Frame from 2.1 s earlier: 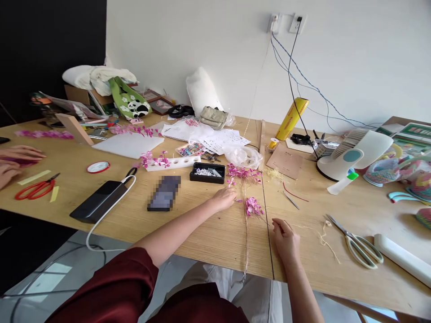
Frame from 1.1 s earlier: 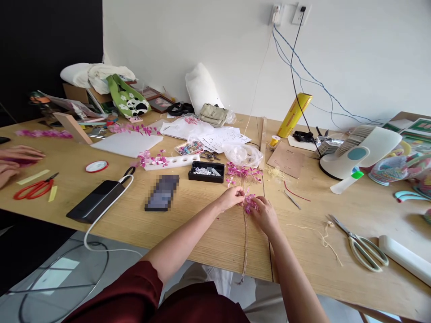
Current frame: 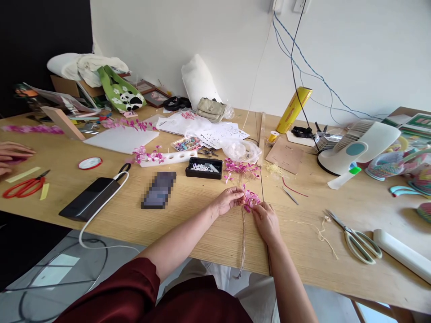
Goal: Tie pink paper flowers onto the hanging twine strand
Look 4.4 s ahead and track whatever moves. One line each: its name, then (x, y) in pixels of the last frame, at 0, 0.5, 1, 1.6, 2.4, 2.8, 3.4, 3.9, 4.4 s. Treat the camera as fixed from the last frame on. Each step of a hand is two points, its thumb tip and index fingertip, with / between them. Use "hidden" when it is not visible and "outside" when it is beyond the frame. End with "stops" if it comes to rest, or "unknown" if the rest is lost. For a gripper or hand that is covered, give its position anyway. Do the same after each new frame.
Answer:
left hand: (244, 195)/(244, 194) (244, 196)/(244, 195) (245, 197)/(245, 196) (247, 198)/(247, 198) (247, 199)/(248, 198) (244, 189)/(245, 190) (260, 199)/(257, 199) (256, 197)/(256, 198) (240, 186)/(239, 184)
right hand: (254, 210)/(250, 209) (257, 212)/(250, 211) (254, 211)/(251, 212) (263, 205)/(262, 206) (273, 191)/(274, 189) (266, 194)/(266, 195) (257, 197)/(256, 198) (257, 196)/(256, 194) (253, 197)/(251, 196)

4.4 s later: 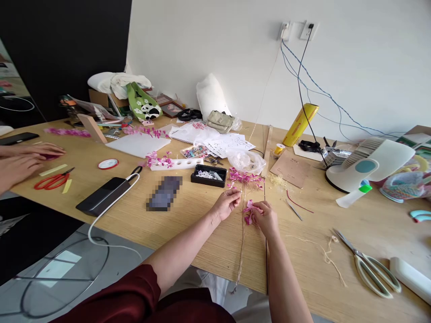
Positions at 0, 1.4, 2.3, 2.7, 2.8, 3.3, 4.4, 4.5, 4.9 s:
left hand: (241, 194)/(241, 193) (250, 205)/(249, 206) (248, 203)/(247, 204) (249, 204)/(248, 206) (250, 206)/(249, 208) (249, 203)/(248, 205) (252, 206)/(252, 209) stops
right hand: (254, 208)/(252, 206) (262, 204)/(261, 203) (267, 204)/(264, 201) (258, 209)/(259, 205) (261, 207)/(261, 205) (261, 205)/(262, 204) (254, 207)/(253, 207) (253, 207)/(253, 206) (254, 207)/(252, 203)

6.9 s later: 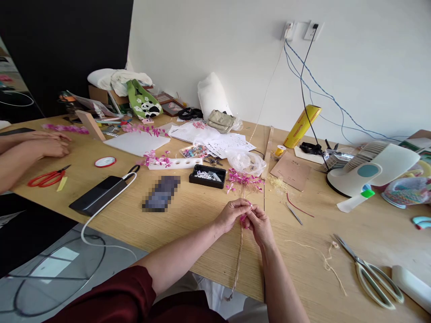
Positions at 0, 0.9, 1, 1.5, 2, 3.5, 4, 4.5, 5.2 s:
left hand: (250, 208)/(250, 209) (248, 205)/(249, 209) (248, 204)/(249, 208) (248, 205)/(247, 207) (251, 209)/(251, 213) (254, 218)/(256, 223) (253, 218)/(254, 221) (253, 218)/(253, 222) (250, 209)/(249, 211)
right hand: (248, 209)/(247, 211) (246, 208)/(246, 211) (245, 208)/(246, 211) (248, 209)/(249, 208) (249, 209)/(252, 208) (259, 209)/(257, 213) (261, 208)/(259, 213) (267, 208)/(264, 211) (304, 242)/(301, 244)

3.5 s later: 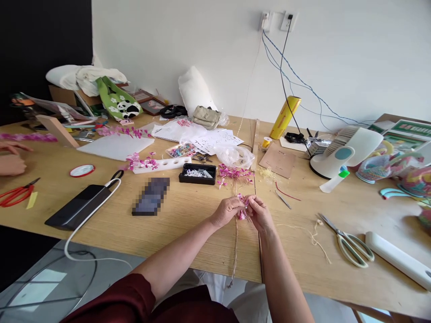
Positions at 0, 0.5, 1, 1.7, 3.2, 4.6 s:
thin cream string: (313, 236) (313, 236) (313, 236) (315, 230) (308, 229) (304, 227)
left hand: (246, 208)/(248, 212) (245, 208)/(246, 211) (245, 208)/(246, 212) (242, 200)/(241, 203) (262, 211)/(260, 214) (260, 209)/(261, 209)
right hand: (250, 200)/(249, 203) (252, 198)/(250, 203) (257, 197)/(255, 201) (293, 223)/(291, 226) (261, 212)/(261, 213) (263, 209)/(261, 211)

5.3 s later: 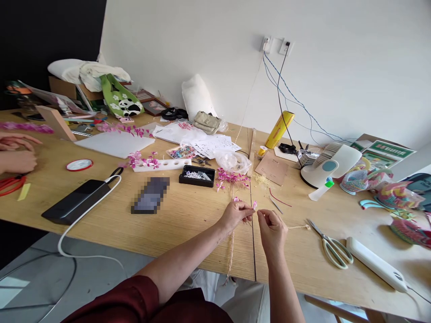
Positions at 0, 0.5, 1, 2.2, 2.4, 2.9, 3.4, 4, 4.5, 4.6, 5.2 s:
thin cream string: (294, 227) (296, 225) (297, 225) (306, 226) (293, 226) (307, 226) (289, 228) stops
left hand: (257, 209)/(255, 214) (253, 211)/(253, 219) (258, 213)/(258, 214) (260, 218)/(260, 222) (254, 206)/(254, 209) (259, 216)/(259, 219) (253, 207)/(254, 210) (255, 207)/(256, 209) (255, 209)/(256, 214) (255, 210)/(256, 214) (252, 209)/(253, 212)
right hand: (260, 212)/(258, 215) (255, 211)/(253, 216) (262, 209)/(262, 212) (263, 207)/(264, 213) (257, 214)/(257, 219) (264, 205)/(266, 210) (256, 216)/(255, 220) (254, 212)/(257, 206) (256, 209)/(257, 212) (257, 209)/(257, 212) (254, 211)/(253, 215)

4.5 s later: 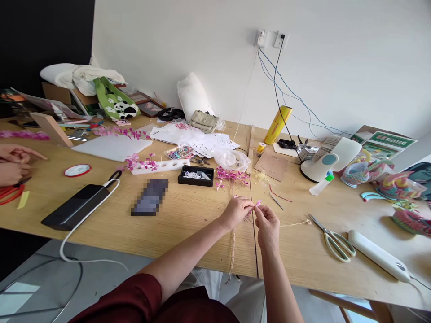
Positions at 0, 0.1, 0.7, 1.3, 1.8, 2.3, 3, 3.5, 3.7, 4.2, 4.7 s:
bunch of pink paper flowers: (249, 211) (249, 211) (247, 213) (246, 211) (246, 210) (246, 211) (245, 209) (245, 210) (245, 210) (245, 210) (240, 207)
thin cream string: (291, 225) (291, 225) (289, 225) (290, 224) (303, 223) (291, 223) (291, 224) (293, 224) (293, 224) (290, 221) (280, 225)
left hand: (254, 207)/(256, 211) (255, 207)/(256, 212) (252, 207)/(253, 209) (251, 206)/(253, 208) (259, 216)/(259, 218) (254, 208)/(256, 211) (249, 205)/(251, 207) (253, 209)/(254, 212) (252, 206)/(253, 210) (248, 203)/(249, 206) (236, 203)/(237, 205)
right hand: (256, 207)/(257, 209) (256, 207)/(257, 209) (253, 209)/(253, 212) (253, 211)/(252, 216) (262, 207)/(264, 212) (259, 211)/(259, 215) (257, 212)/(257, 211) (254, 202)/(254, 207) (256, 202)/(252, 204) (250, 207)/(253, 213) (285, 222)/(282, 218)

